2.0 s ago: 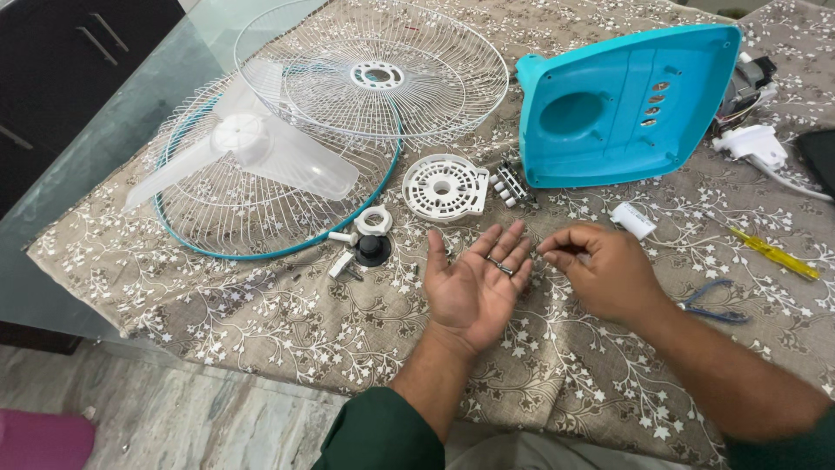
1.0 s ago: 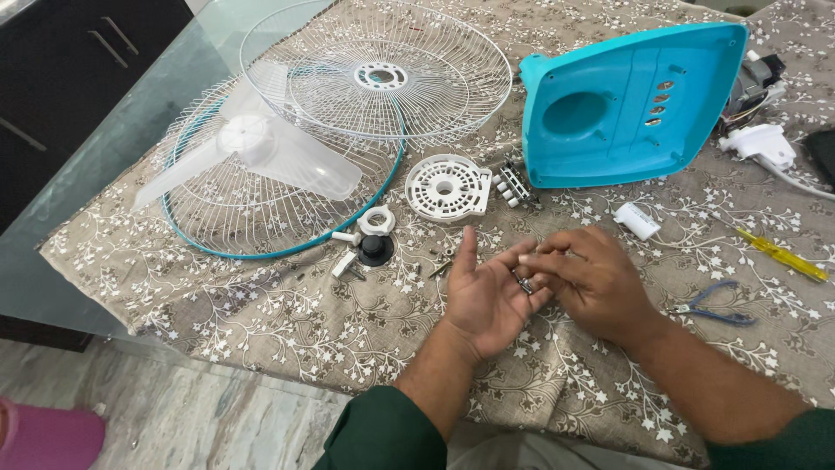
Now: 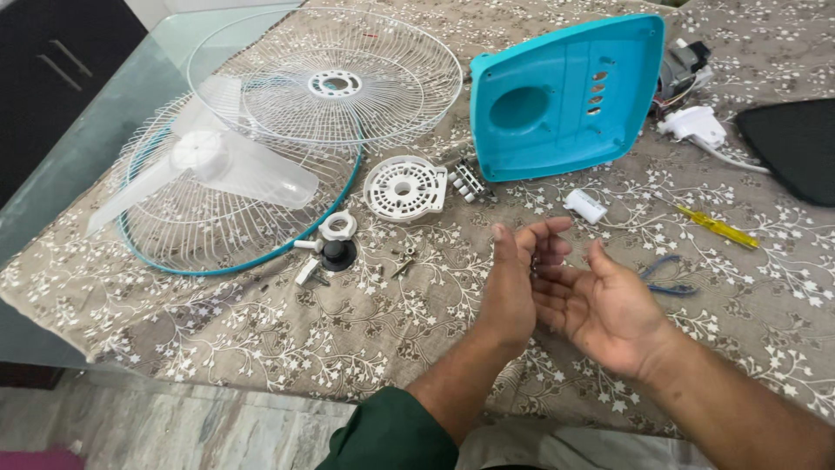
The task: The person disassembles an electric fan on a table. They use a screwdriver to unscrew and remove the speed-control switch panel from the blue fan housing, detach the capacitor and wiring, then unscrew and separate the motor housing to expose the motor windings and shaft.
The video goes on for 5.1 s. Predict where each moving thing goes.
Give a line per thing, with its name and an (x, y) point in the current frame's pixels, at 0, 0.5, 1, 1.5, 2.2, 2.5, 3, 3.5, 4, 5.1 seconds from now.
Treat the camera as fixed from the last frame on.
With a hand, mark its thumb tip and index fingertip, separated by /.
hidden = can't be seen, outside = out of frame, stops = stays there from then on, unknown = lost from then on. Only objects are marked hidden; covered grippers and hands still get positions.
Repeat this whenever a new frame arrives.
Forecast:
blue-handled cutting pliers: (663, 277) (663, 277) (663, 277) (663, 277) (663, 277) (663, 277) (663, 277) (663, 277) (683, 268) (730, 277)
bunch of small screws: (535, 265) (517, 278) (502, 288) hidden hidden hidden hidden hidden hidden hidden
left hand: (491, 224)/(567, 222) (540, 258)/(548, 203) (478, 271)/(511, 268) (363, 253)/(375, 241) (520, 264)/(532, 228) (607, 274)/(564, 205) (556, 304)/(511, 233) (545, 312)/(505, 240) (530, 325)/(494, 248) (383, 275)/(382, 273)
right hand: (597, 237)/(529, 269) (603, 241)/(536, 268) (566, 261)/(488, 260) (485, 299)/(472, 260) (557, 240)/(512, 253) (614, 230)/(569, 244) (745, 285)/(812, 243) (736, 287)/(767, 240) (687, 294)/(709, 265) (475, 291)/(478, 270)

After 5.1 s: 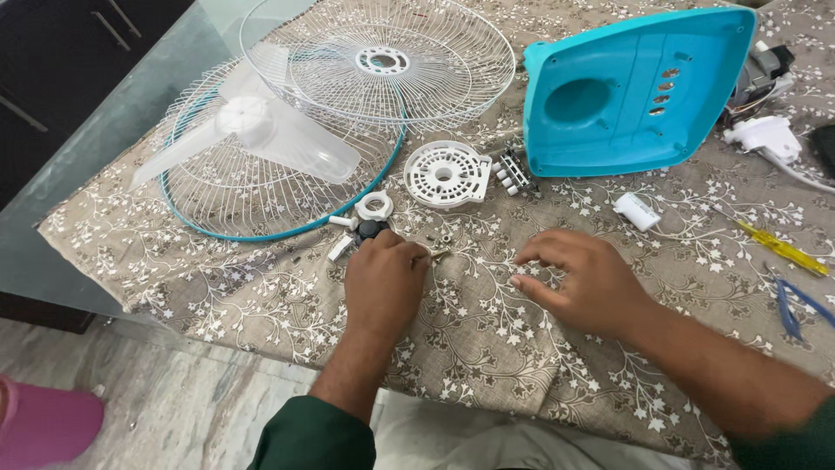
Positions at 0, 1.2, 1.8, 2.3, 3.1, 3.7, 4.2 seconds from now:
bunch of small screws: hidden hidden hidden (488, 282) (533, 291) (546, 292) (551, 280)
left hand: (424, 259)/(423, 257) (481, 268)/(475, 260) (300, 260)/(292, 255) (423, 274)/(418, 272) (440, 272)/(434, 255) (533, 290)/(537, 267) (437, 244)/(448, 234)
right hand: (518, 285)/(522, 265) (536, 226)/(492, 253) (538, 222)/(468, 258) (527, 226)/(466, 259) (578, 225)/(509, 268) (588, 226)/(519, 262) (593, 225)/(527, 262)

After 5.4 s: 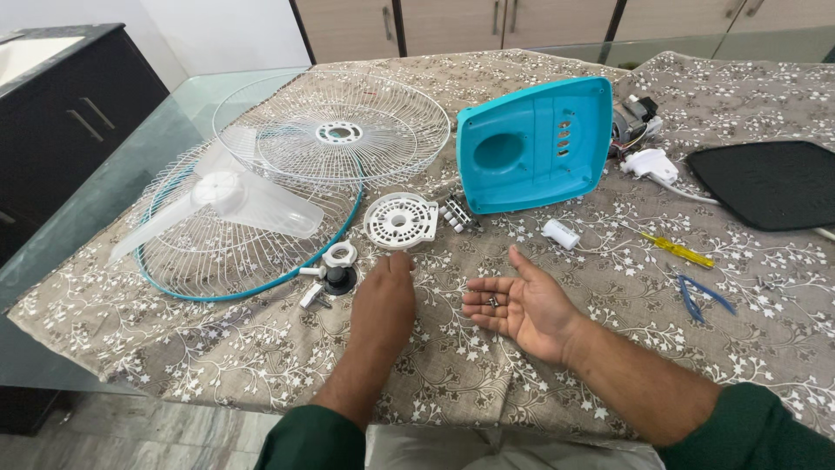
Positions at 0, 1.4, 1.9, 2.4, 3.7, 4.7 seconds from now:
blue-handled cutting pliers: (699, 296) (699, 296) (699, 296) (699, 296) (833, 280) hidden
bunch of small screws: (493, 302) hidden hidden hidden (782, 282) hidden
left hand: (406, 283)/(405, 271) (505, 295)/(499, 277) (480, 272)/(475, 265) (477, 265)/(469, 264) (478, 265)/(470, 267) (417, 302)/(411, 275)
right hand: (518, 248)/(471, 288) (562, 357)/(571, 368) (789, 275)/(783, 264) (774, 268)/(765, 258) (802, 295)/outside (549, 297)/(547, 267)

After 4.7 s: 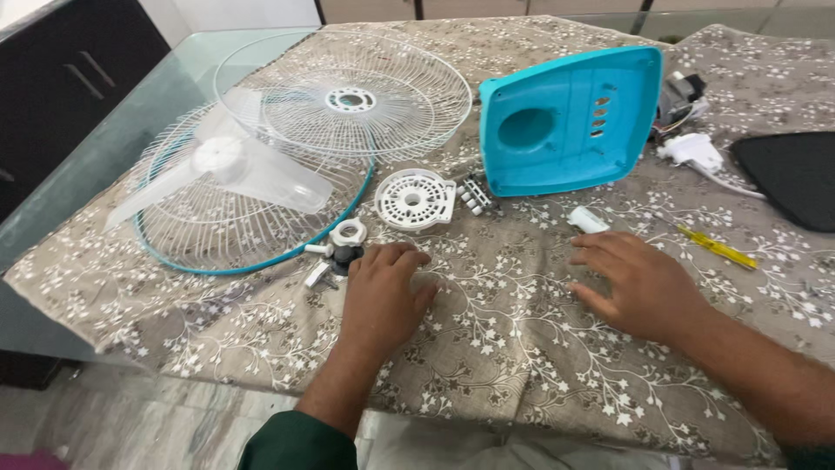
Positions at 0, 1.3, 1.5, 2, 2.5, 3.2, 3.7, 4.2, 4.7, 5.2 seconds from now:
long brass bolt: (376, 259) (376, 259) (376, 259) (373, 261) (430, 266) (475, 250) (632, 258) outside stops
white wing knob with screw: (318, 274) (318, 274) (318, 274) (318, 274) (318, 274) (316, 277) (506, 257) (704, 291) (727, 301) (703, 302)
left hand: (432, 289)/(426, 260) (332, 291)/(319, 272) (339, 286)/(333, 275) (367, 268)/(356, 278) (424, 270)/(414, 254) (333, 286)/(311, 266) (521, 274)/(508, 247) (709, 318)/(699, 293) (722, 339)/(719, 294) (719, 346)/(723, 271)
right hand: (573, 290)/(573, 259) (429, 278)/(420, 271) (437, 283)/(427, 280) (438, 268)/(430, 272) (456, 217)/(432, 260) (459, 254)/(455, 250) (646, 261)/(639, 257) outside (768, 316)/(733, 321) (725, 305)/(708, 321)

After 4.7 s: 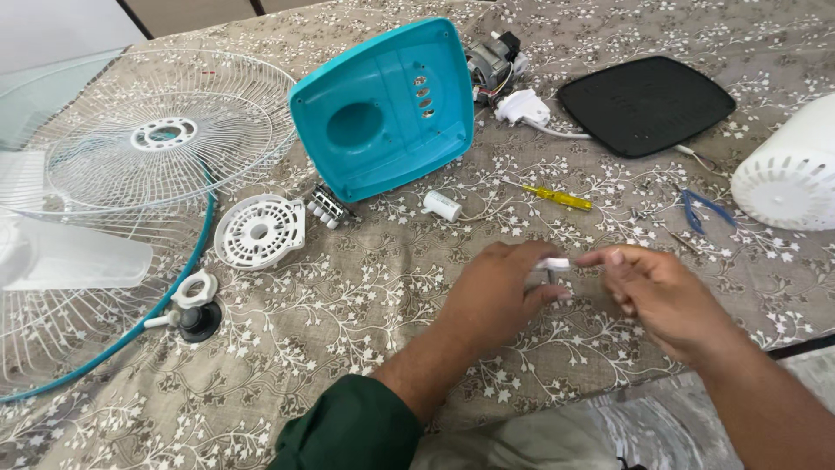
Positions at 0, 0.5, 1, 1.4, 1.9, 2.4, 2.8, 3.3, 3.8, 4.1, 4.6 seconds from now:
white wing knob with screw: (555, 265) (547, 264) (663, 151) (660, 159) stops
left hand: (566, 298)/(556, 253) (560, 309)/(547, 236) (482, 308)/(462, 258) (481, 302)/(459, 260) (475, 305)/(457, 262) (473, 306)/(457, 261) (420, 333)/(401, 272) (338, 372)/(305, 312) (214, 364)/(189, 332) (188, 361)/(149, 328) (143, 350)/(143, 333)
right hand: (605, 255)/(584, 266) (571, 255)/(563, 274) (680, 150)/(689, 161) (676, 155)/(688, 153) (675, 208)/(667, 194) (654, 212)/(660, 191) (541, 261)/(546, 226) (457, 365)/(427, 291) (403, 341)/(370, 284) (347, 351)/(315, 302) (335, 358)/(309, 316)

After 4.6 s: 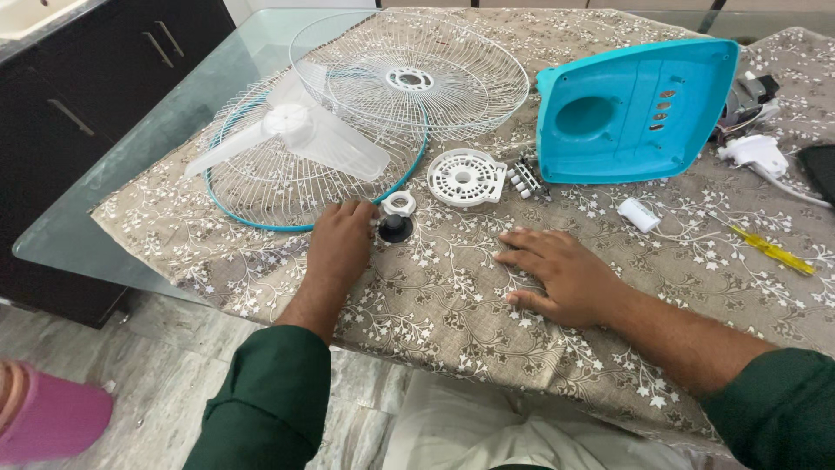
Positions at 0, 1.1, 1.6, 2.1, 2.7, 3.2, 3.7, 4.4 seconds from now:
blue fan base housing: (633, 112) (633, 112) (633, 112) (633, 112) (633, 112) (633, 112) (633, 105) (811, 130)
white plastic oscillation pin: hidden (536, 259) (606, 258) outside outside outside stops
left hand: (368, 227)/(374, 214) (454, 216)/(440, 203) (547, 247)/(544, 233) (583, 241)/(573, 229) (579, 239)/(571, 228) (563, 166)/(543, 122) (550, 120)/(541, 111) (655, 144)/(637, 103)
right hand: (511, 298)/(498, 256) (535, 272)/(540, 260) (602, 273)/(603, 258) outside outside (703, 231)/(723, 209) (657, 232)/(663, 203) outside

